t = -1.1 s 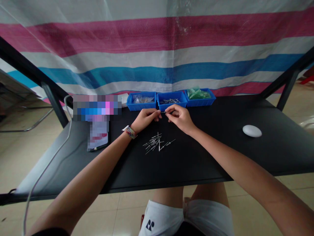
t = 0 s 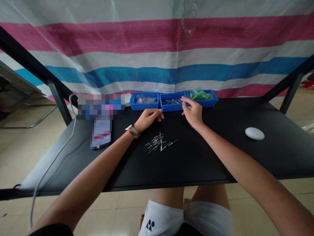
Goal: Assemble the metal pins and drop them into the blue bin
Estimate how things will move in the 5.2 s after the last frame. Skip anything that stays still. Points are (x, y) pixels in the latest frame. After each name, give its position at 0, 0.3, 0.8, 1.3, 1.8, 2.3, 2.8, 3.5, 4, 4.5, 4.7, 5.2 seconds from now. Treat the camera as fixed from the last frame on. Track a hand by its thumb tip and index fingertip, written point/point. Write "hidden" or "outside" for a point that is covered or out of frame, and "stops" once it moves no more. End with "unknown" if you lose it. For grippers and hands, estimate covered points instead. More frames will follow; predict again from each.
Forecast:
thin metal pin: hidden hidden hidden (161, 132) (165, 115) (165, 114) (165, 112) stops
right hand: (183, 102)/(180, 100) (181, 107)/(177, 109) (163, 131)/(158, 135) (164, 129)/(163, 132) (168, 113)/(169, 116) (167, 114)/(168, 114) (167, 113)/(167, 112) (167, 114)/(167, 114) (166, 111)/(169, 116) (167, 114)/(168, 113) stops

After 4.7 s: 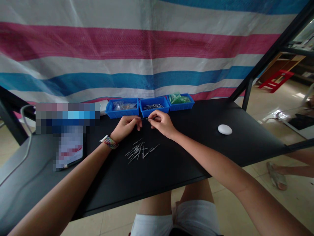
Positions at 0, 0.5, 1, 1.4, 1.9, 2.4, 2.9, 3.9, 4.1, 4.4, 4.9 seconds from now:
thin metal pin: (145, 119) (146, 118) (150, 114) hidden hidden hidden hidden hidden hidden hidden hidden
thin metal pin: hidden hidden hidden hidden (139, 140) (145, 123) (145, 121) stops
right hand: (146, 120)/(150, 119) (146, 119)/(149, 118) (150, 115)/(153, 114) (158, 116)/(154, 118) (142, 139)/(141, 140) (147, 126)/(148, 126) (148, 122)/(149, 121) (149, 120)/(151, 120) (149, 120)/(150, 120) (148, 121)/(149, 120) (148, 118)/(150, 123)

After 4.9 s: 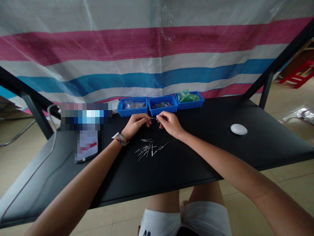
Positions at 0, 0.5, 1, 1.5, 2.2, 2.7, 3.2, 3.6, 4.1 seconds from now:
thin metal pin: (154, 118) (153, 117) (154, 116) (154, 118) (154, 116) (167, 102) hidden hidden hidden
left hand: (151, 118)/(151, 124) (151, 116)/(152, 124) (152, 116)/(151, 123) (152, 117)/(152, 122) (152, 115)/(152, 123) (150, 114)/(152, 123) (145, 108)/(151, 121) (146, 109)/(151, 121) (147, 109)/(151, 122)
right hand: (156, 116)/(158, 121) (155, 115)/(157, 121) (156, 115)/(156, 120) (156, 116)/(157, 120) (157, 115)/(158, 118) (169, 102)/(166, 102) (149, 142)/(148, 139) (152, 137)/(151, 138) (153, 135)/(153, 134)

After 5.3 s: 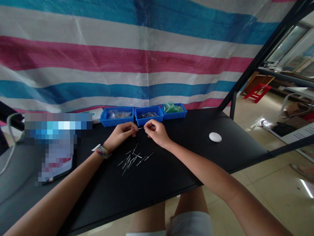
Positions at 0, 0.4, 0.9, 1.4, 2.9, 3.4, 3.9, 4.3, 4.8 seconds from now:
thin metal pin: (135, 149) (135, 149) (135, 149) (135, 149) (135, 149) (135, 148) (139, 133) (140, 129) (140, 128)
left hand: (138, 129)/(138, 131) (138, 126)/(138, 134) (139, 127)/(138, 131) (138, 125)/(139, 133) (135, 123)/(137, 133) (135, 122)/(137, 133) (137, 129)/(138, 133) (139, 131)/(137, 132) (138, 127)/(138, 133)
right hand: (144, 129)/(145, 128) (144, 128)/(145, 127) (143, 125)/(145, 128) (144, 128)/(145, 127) (144, 133)/(142, 134) (139, 147)/(137, 149) (144, 132)/(143, 133) (143, 129)/(144, 130) (144, 129)/(143, 129)

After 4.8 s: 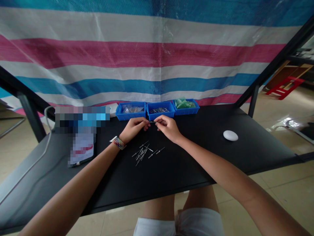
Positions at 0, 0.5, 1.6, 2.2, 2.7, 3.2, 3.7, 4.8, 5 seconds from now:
thin metal pin: (152, 122) (153, 121) (153, 121) (154, 121) (166, 109) hidden hidden hidden hidden
thin metal pin: hidden hidden hidden hidden hidden (144, 143) (148, 134) (153, 123) (153, 125)
left hand: (150, 121)/(150, 127) (151, 122)/(150, 126) (151, 121)/(150, 126) (150, 118)/(151, 127) (149, 117)/(150, 128) (147, 117)/(150, 124) (149, 117)/(149, 126) (153, 126)/(150, 125) (153, 128)/(151, 125)
right hand: (155, 123)/(155, 123) (155, 121)/(156, 123) (155, 119)/(155, 125) (158, 119)/(159, 121) (168, 111)/(164, 111) (149, 142)/(146, 142) (149, 139)/(150, 139) (154, 124)/(156, 122) (154, 124)/(155, 123)

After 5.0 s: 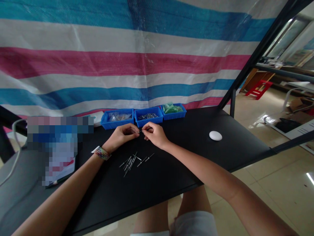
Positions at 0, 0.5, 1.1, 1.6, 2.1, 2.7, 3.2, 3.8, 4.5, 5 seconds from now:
left hand: (141, 135)/(139, 133) (138, 131)/(142, 130) (138, 132)/(143, 128) (137, 130)/(138, 127) (139, 131)/(137, 130) (137, 126)/(134, 135) (138, 130)/(136, 133) (137, 126)/(138, 135) (135, 125)/(137, 135) (135, 125)/(136, 135)
right hand: (142, 131)/(143, 130) (140, 135)/(137, 128) (144, 130)/(145, 130) (145, 129)/(146, 128) (144, 127)/(145, 127) (142, 129)/(144, 129) (142, 126)/(144, 131) (143, 129)/(144, 130) (148, 130)/(145, 132) (136, 153)/(134, 157)

